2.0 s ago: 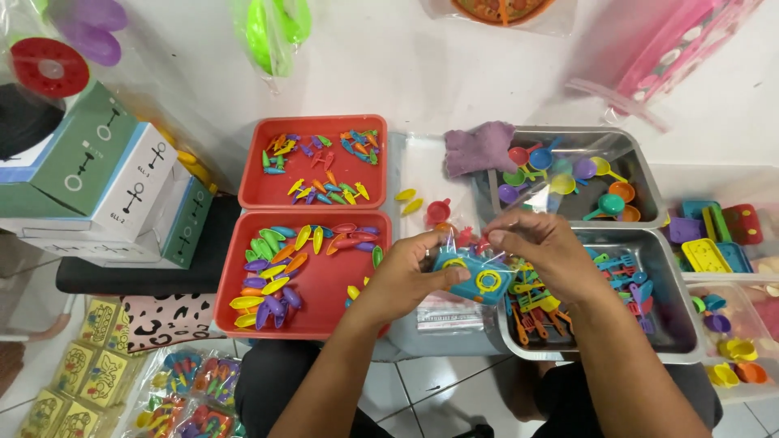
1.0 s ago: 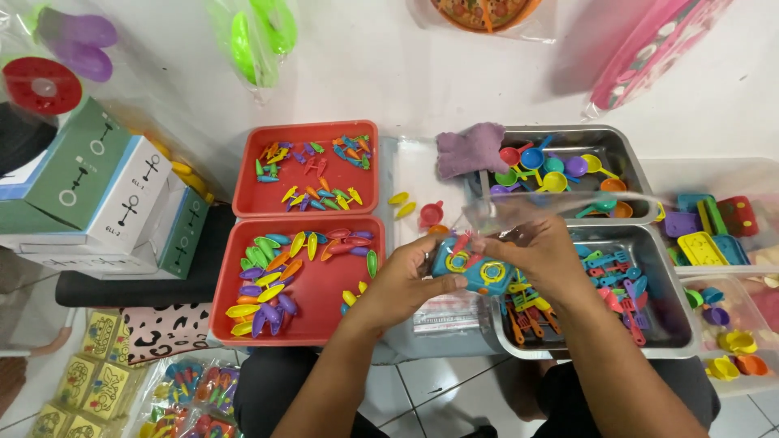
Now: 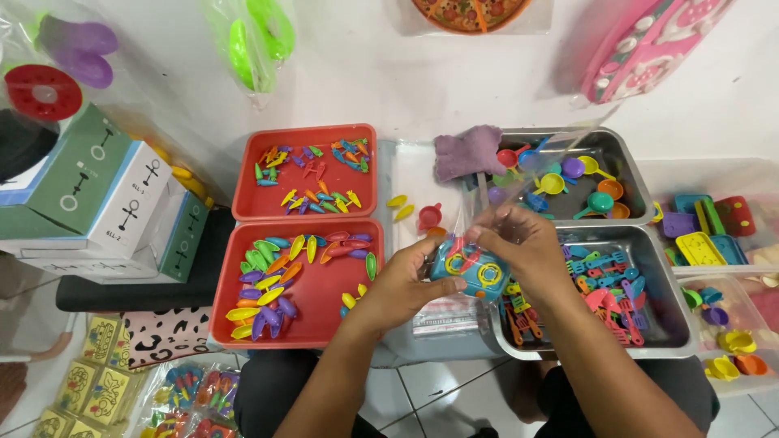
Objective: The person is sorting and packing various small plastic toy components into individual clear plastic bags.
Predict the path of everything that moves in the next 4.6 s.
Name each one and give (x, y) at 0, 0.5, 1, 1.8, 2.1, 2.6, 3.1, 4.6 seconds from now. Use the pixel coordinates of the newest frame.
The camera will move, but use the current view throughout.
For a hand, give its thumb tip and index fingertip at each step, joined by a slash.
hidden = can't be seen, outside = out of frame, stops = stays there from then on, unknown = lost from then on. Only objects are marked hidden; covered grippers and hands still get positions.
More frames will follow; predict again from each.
clear plastic zip bag: (505, 207) (523, 200) (504, 213) (490, 221) (494, 218) (482, 227) (479, 220) (401, 257)
blue toy stove: (471, 270) (472, 270) (474, 281) (473, 283) (471, 275) (463, 281) (464, 276) (429, 320)
left hand: (464, 288)/(464, 250) (466, 288)/(464, 252) (456, 256)/(471, 260) (455, 272)/(468, 263) (467, 279)/(471, 251) (452, 287)/(469, 250) (456, 280)/(465, 241) (359, 213)/(374, 187)
right hand: (470, 238)/(480, 231) (497, 218)/(494, 220) (475, 239)/(476, 234) (471, 236)/(478, 230) (480, 231)/(484, 229) (465, 250)/(470, 240) (471, 245)/(472, 225) (444, 332)/(438, 300)

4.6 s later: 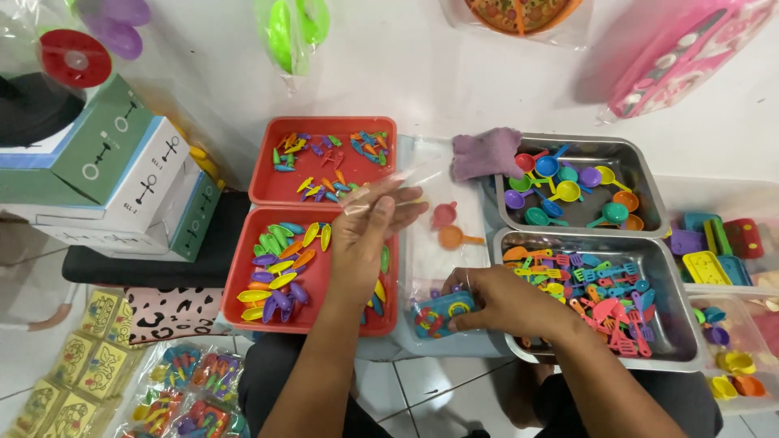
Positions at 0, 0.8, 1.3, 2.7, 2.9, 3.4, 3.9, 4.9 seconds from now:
clear plastic zip bag: (420, 249) (411, 263) (407, 271) (463, 278) (467, 270) (460, 265) (469, 267) (473, 268)
blue toy stove: (442, 314) (418, 322) (410, 327) (464, 321) (462, 313) stops
yellow toy corn pair: hidden hidden (463, 156) (535, 237) (503, 228) (517, 218) (547, 210) (520, 230)
left hand: (385, 201)/(399, 176) (403, 206)/(402, 186) (397, 208)/(404, 195) (473, 214)/(486, 210) (487, 244)/(491, 227) (459, 218)/(478, 216) (469, 244)/(484, 243) (476, 247)/(488, 259)
right hand: (457, 327)/(451, 295) (430, 216)/(423, 202) (478, 176)/(475, 167) (548, 240)/(530, 228) (515, 230)/(500, 217) (526, 233)/(527, 200) (554, 235)/(575, 201) (535, 255)/(540, 218)

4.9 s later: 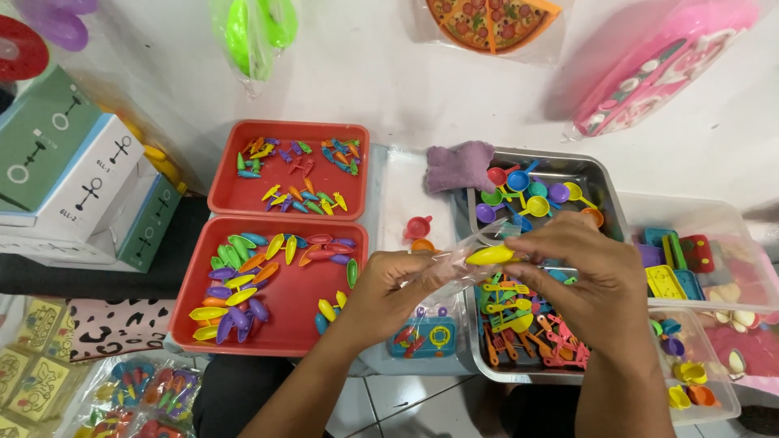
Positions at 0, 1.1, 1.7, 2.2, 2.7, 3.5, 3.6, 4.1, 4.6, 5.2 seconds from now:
clear plastic zip bag: (441, 292) (438, 300) (444, 296) (468, 251) (521, 227) (505, 219) (502, 219) (483, 231) (477, 226) (485, 229)
blue toy stove: (422, 337) (420, 341) (421, 340) (439, 324) (455, 309) (454, 304) (454, 303) (461, 300) (456, 293) (456, 294)
yellow toy corn pair: (489, 255) (480, 262) (471, 270) (472, 259) (517, 237) (477, 283) (477, 283) (482, 276) (479, 265) (482, 269)
left hand: (445, 271)/(457, 282) (458, 283)/(467, 287) (450, 276)/(464, 265) (455, 323)/(445, 203) (465, 317)/(472, 294) (464, 314)/(468, 288) (467, 309)/(460, 292) (459, 322)/(471, 267) (452, 316)/(467, 262) (446, 312)/(459, 273)
right hand: (504, 280)/(510, 243) (492, 276)/(489, 244) (480, 277)/(479, 226) (467, 283)/(461, 271) (547, 237)/(540, 206) (492, 266)/(484, 254) (490, 267)/(483, 254) (487, 261)/(485, 240) (483, 273)/(485, 252) (482, 285)/(471, 248)

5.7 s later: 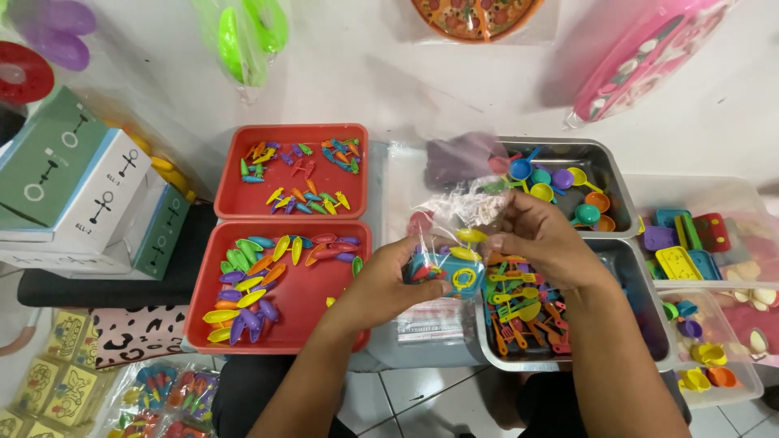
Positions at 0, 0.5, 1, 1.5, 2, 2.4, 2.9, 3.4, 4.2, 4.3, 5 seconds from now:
clear plastic zip bag: (456, 213) (457, 220) (458, 228) (461, 220) (454, 226) (460, 217) (455, 221) (419, 239) (409, 271) (405, 272) (393, 278)
blue toy stove: (447, 273) (449, 280) (449, 273) (449, 261) (448, 258) (455, 262) (449, 257) (434, 300) (405, 316) (406, 318) (394, 319)
yellow toy corn pair: (467, 245) (463, 253) (471, 255) (466, 253) (467, 253) (473, 259) (465, 263) (450, 306) (418, 309) (418, 312) (408, 314)
red toy cup: (420, 223) (420, 223) (420, 223) (420, 223) (420, 223) (420, 223) (420, 223) hidden hidden hidden (413, 202)
left hand: (438, 294)/(446, 255) (445, 303)/(453, 261) (448, 294)/(451, 262) (447, 272)/(447, 249) (444, 274)/(443, 253) (453, 275)/(453, 255) (435, 251)/(445, 238) (404, 232)/(404, 197) (405, 219)/(417, 204) (406, 221)/(415, 205) (408, 233)/(411, 205)
right hand: (491, 244)/(483, 216) (479, 251)/(476, 236) (488, 238)/(487, 228) (485, 250)/(486, 212) (483, 232)/(472, 217) (476, 235)/(477, 217) (477, 235)/(474, 226) (450, 277)/(439, 274) (434, 213)/(441, 203) (432, 215)/(437, 207) (443, 212)/(452, 193)

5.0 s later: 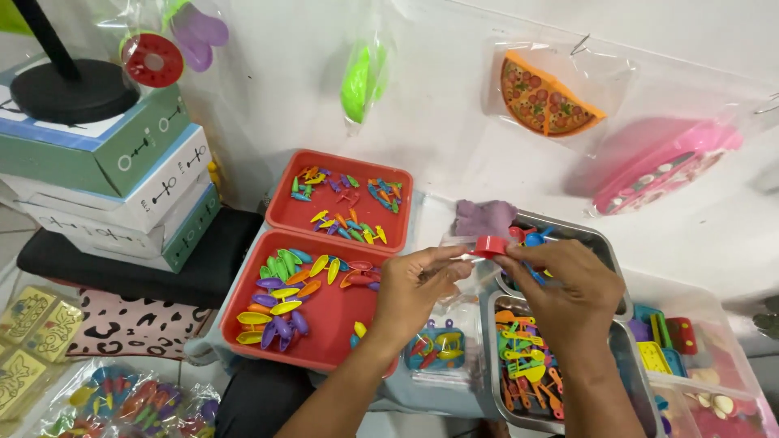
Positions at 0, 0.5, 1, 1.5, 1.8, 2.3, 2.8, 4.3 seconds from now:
clear plastic zip bag: (441, 310) (440, 308) (453, 303) (498, 271) (516, 256) (459, 205) (471, 222) (450, 311)
blue toy stove: (436, 348) (431, 348) (438, 349) (473, 330) (476, 356) (443, 279) (469, 305) (438, 343)
yellow toy corn pair: (449, 346) (445, 344) (451, 350) (488, 344) (490, 357) (442, 284) (474, 310) (451, 343)
red toy cup: (489, 246) (467, 264) (448, 307) (490, 286) (476, 301) (423, 250) (442, 279) (427, 331)
orange toy pan: hidden hidden hidden hidden hidden (458, 293) (535, 264) (505, 266)
left hand: (464, 272)/(467, 249) (468, 277)/(472, 249) (466, 268)/(479, 259) (474, 341)/(489, 286) (484, 328)/(494, 297) (448, 270)/(447, 238) (472, 291)/(478, 268) (473, 285)/(483, 270)
right hand: (501, 261)/(515, 246) (485, 274)/(484, 255) (461, 326)/(481, 262) (485, 292)/(492, 263) (517, 263)/(505, 253) (475, 297)/(474, 286) (534, 282)/(525, 276) (535, 273)/(530, 259)

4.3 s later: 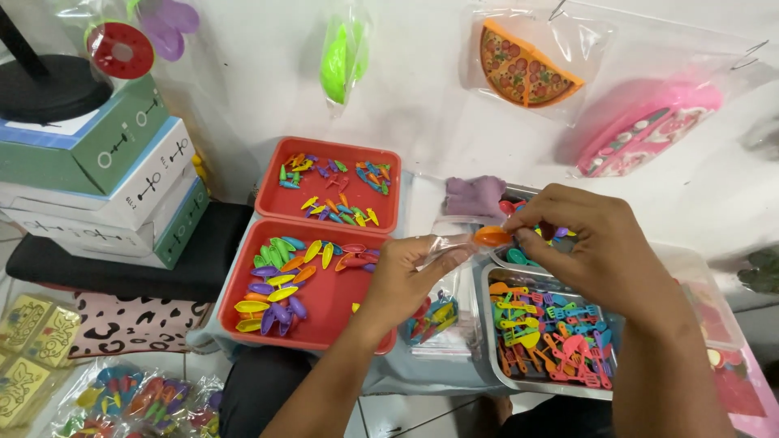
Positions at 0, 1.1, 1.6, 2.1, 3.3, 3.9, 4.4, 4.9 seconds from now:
clear plastic zip bag: (441, 286) (451, 267) (477, 259) (479, 268) (515, 233) (515, 249) (481, 261) (481, 266)
blue toy stove: (431, 318) (436, 318) (472, 314) (475, 308) (473, 306) (487, 298) (472, 283) (472, 278)
yellow toy corn pair: (443, 316) (444, 319) (474, 321) (479, 315) (488, 306) hidden hidden hidden
red toy cup: (419, 307) (418, 308) (448, 298) (455, 295) (472, 266) (469, 276) (463, 271) (462, 268)
orange toy pan: (492, 237) (466, 249) (487, 265) (476, 274) (501, 279) (501, 296) (493, 281) (491, 274)
left hand: (462, 259)/(471, 244) (447, 239)/(461, 222) (461, 252)/(483, 230) (477, 253)/(493, 237) (483, 281)/(484, 261) (480, 278)/(487, 268) (462, 250)/(457, 230) (469, 252)/(462, 234)
right hand: (520, 241)/(515, 228) (464, 265)/(502, 191) (478, 289)/(476, 259) (479, 288)/(486, 258) (481, 290)/(489, 260) (496, 281)/(497, 272) (506, 269)/(514, 247) (510, 264)/(511, 258)

